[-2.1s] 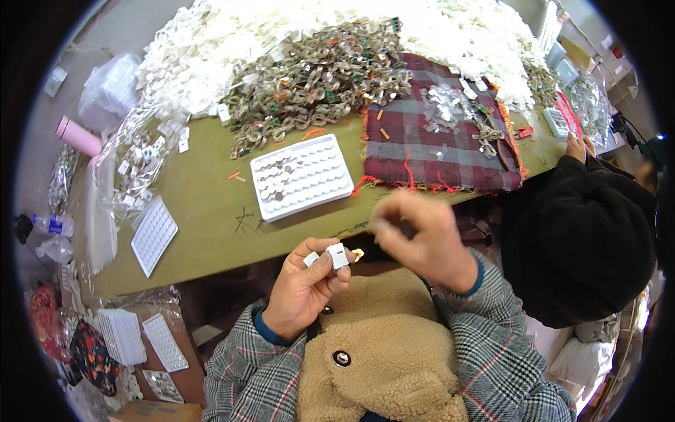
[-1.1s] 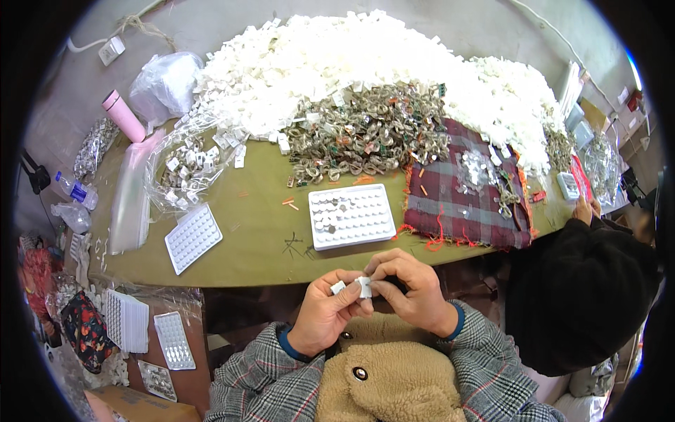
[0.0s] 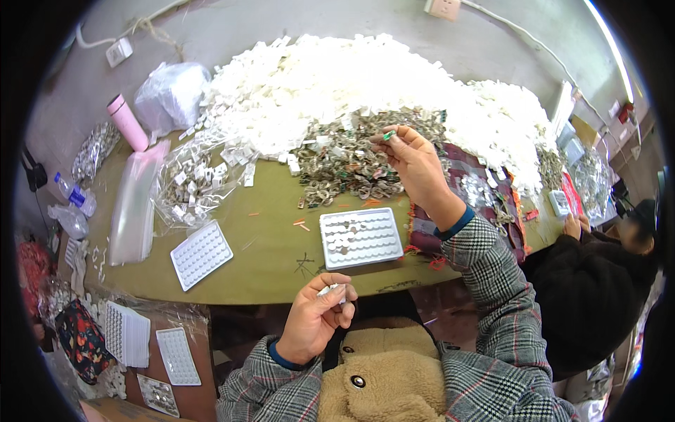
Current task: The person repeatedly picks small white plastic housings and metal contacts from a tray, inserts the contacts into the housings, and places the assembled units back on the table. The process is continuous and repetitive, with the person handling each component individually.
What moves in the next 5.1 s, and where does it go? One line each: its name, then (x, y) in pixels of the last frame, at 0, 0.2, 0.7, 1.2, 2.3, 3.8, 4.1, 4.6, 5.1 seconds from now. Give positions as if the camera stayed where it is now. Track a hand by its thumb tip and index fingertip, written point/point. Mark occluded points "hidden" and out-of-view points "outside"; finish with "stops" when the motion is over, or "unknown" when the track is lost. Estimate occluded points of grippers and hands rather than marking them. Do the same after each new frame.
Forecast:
white plastic housing with wire bundle: (340, 293) (345, 294) (367, 313) hidden hidden hidden hidden hidden hidden
white plastic housing with wire bundle: (325, 291) (331, 296) (354, 315) hidden hidden hidden hidden hidden hidden
green circuit board with coiled wire: (387, 137) (425, 175) (389, 312) (381, 307) (390, 293) (373, 301) (369, 303) (417, 268) (421, 256)
left hand: (336, 285)/(346, 281) (350, 291)/(356, 286) (387, 316)/(386, 306) (379, 314)/(375, 307) (250, 169)/(242, 168) (362, 303)/(365, 294) (356, 299)/(364, 296) (356, 302)/(367, 297) (299, 196)/(298, 200)
right hand: (391, 138)/(383, 132) (429, 174)/(419, 166) (398, 307)/(381, 295) (387, 311)/(386, 305) (396, 301)/(395, 296) (380, 306)/(378, 303) (376, 303)/(375, 301) (420, 267)/(416, 267) (425, 256)/(424, 257)

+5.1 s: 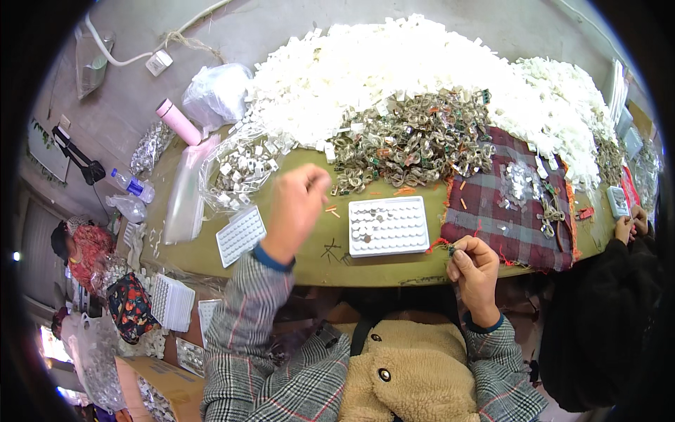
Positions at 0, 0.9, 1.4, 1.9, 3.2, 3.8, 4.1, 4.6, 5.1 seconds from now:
green circuit board with coiled wire: (451, 251) (435, 268) (387, 295) (390, 294) (381, 297) (383, 301) (384, 303) (385, 304) (383, 292)
white hinged plastic housing: hidden (361, 224) (377, 285) (378, 289) (364, 297) (367, 300) (368, 302) (376, 291) (385, 283)
left hand: (327, 183)/(327, 187) (357, 235)/(363, 219) (375, 297)/(381, 286) (375, 295)/(384, 283) (379, 307)/(372, 292) (382, 310)/(377, 298) (382, 310)/(377, 300) (367, 298)/(389, 286) (381, 296)/(390, 286)
right hand: (456, 251)/(455, 252) (440, 267)/(439, 265) (393, 299)/(395, 296) (396, 291)/(393, 294) (397, 311)/(401, 304) (395, 311)/(402, 304) (395, 308)/(401, 304) (396, 310)/(403, 299) (389, 296)/(397, 289)

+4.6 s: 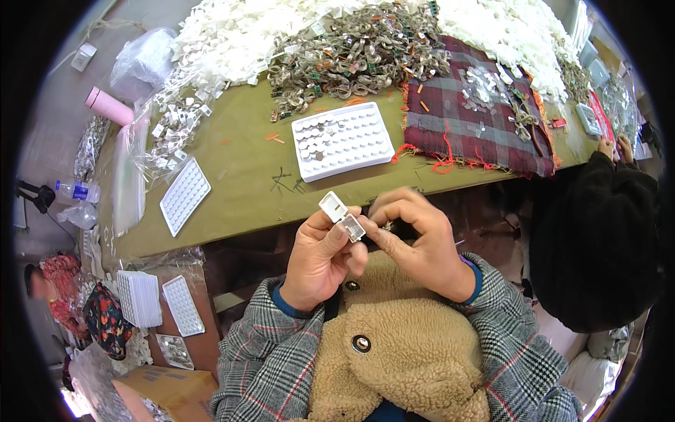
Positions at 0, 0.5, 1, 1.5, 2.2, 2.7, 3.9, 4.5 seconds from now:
green circuit board with coiled wire: (355, 229) (351, 218) (331, 212) (327, 209) (327, 201) (351, 219) (322, 211) (349, 225)
white hinged plastic housing: (342, 215) (351, 206) (325, 198) (321, 197) (318, 189) (341, 196) (307, 194) (338, 204)
left hand: (332, 226)/(356, 207) (349, 222)/(357, 210) (314, 207)/(333, 192) (311, 209)/(327, 196) (305, 196)/(326, 182) (333, 211)/(352, 201) (302, 202)/(318, 190) (333, 220)/(347, 208)
right hand: (370, 234)/(377, 219) (359, 221)/(366, 209) (357, 134)/(351, 123) (361, 141)/(358, 132) (354, 128)/(345, 122) (362, 218)/(345, 202) (338, 167)/(324, 155) (354, 219)/(350, 210)

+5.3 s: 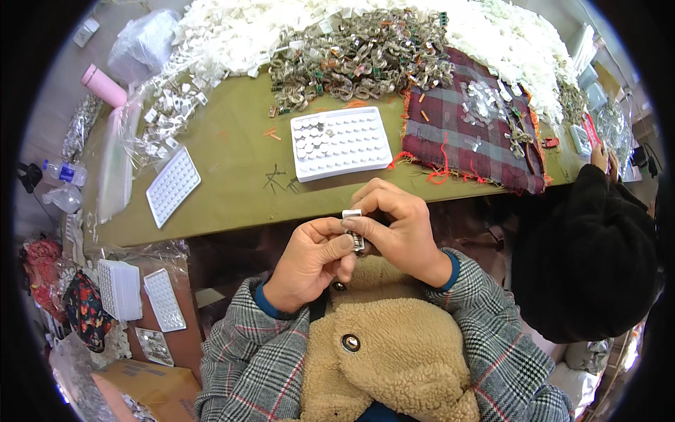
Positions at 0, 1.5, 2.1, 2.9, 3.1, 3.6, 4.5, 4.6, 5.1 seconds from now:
white hinged plastic housing: (353, 226) (371, 230) (388, 228) (369, 222) (369, 224) (362, 226) (286, 145) (277, 135) (235, 92)
green circuit board with coiled wire: hidden hidden hidden hidden hidden hidden (290, 111) (286, 104) (310, 46)
left hand: (351, 239)/(360, 232) (364, 223)/(370, 220) (375, 214)/(385, 215) (353, 219)/(369, 208) (353, 221)/(369, 210) (348, 224)/(362, 214) (265, 188)/(275, 200) (266, 188)/(276, 200) (258, 72)/(266, 65)
right hand: (348, 220)/(356, 214) (467, 122)/(464, 115) (462, 113)/(463, 111) (384, 214)/(383, 211) (385, 219)/(386, 212) (380, 219)/(379, 217) (302, 116)/(303, 111) (297, 104)/(299, 99) (307, 39)/(308, 37)

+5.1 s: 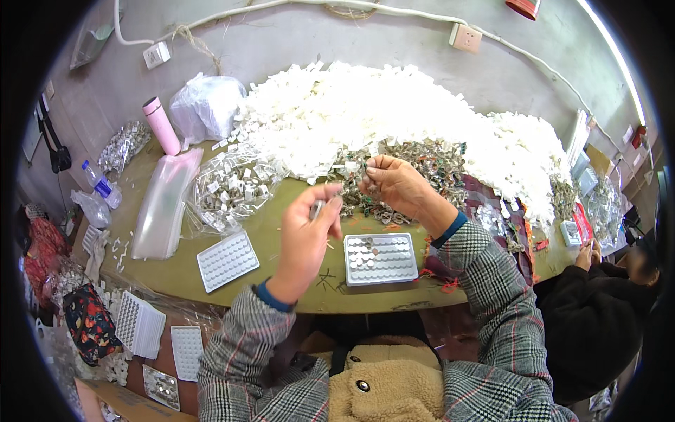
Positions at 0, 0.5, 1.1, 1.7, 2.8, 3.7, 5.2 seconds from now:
white hinged plastic housing: (316, 209) hidden hidden hidden (365, 313) hidden (323, 290)
green circuit board with coiled wire: (368, 176) (411, 271) (443, 264) (396, 316) (390, 313) (393, 319) (348, 292)
white hinged plastic housing: hidden hidden hidden (366, 246) (382, 300) (380, 321) (341, 276)
left hand: (339, 199)/(342, 192) (405, 272)/(407, 263) (314, 180)/(313, 175) (354, 241)/(359, 235) (378, 307)/(386, 299) (394, 327)/(384, 318) (332, 280)/(346, 276)
right hand: (367, 170)/(368, 168) (417, 267)/(412, 271) (445, 268)/(445, 266) (405, 322)/(404, 318) (396, 321)/(395, 308) (404, 325)/(406, 319) (384, 255)/(378, 246)

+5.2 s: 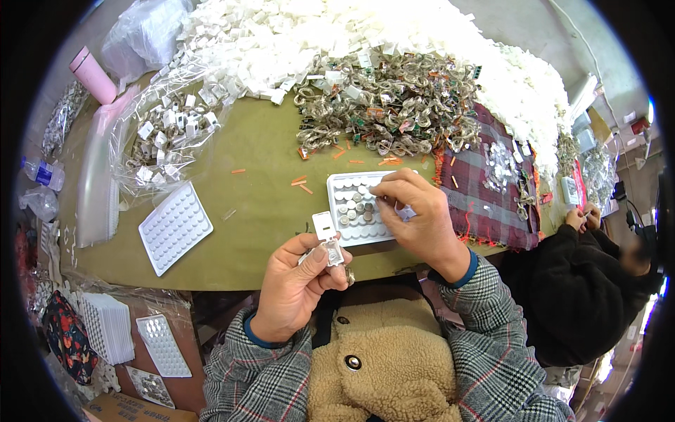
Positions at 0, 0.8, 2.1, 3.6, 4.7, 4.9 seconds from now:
white hinged plastic housing: (304, 258) (341, 288) (326, 280) (363, 306) hidden hidden
green circuit board with coiled wire: (339, 260) (375, 287) (360, 295) (398, 306) hidden hidden
white hinged plastic housing: (328, 237) (368, 264) (350, 269) (391, 284) (414, 293) (418, 291)
left hand: (316, 245)/(334, 234) (355, 278)/(370, 263) (347, 275)/(357, 270) (385, 298)/(392, 288) (409, 280)/(416, 282) (413, 278)/(418, 283)
right hand: (384, 201)/(377, 190) (384, 284)/(386, 274) (389, 230)/(388, 211) (407, 317)/(404, 298) (468, 258)/(472, 252) (493, 214)/(494, 209)

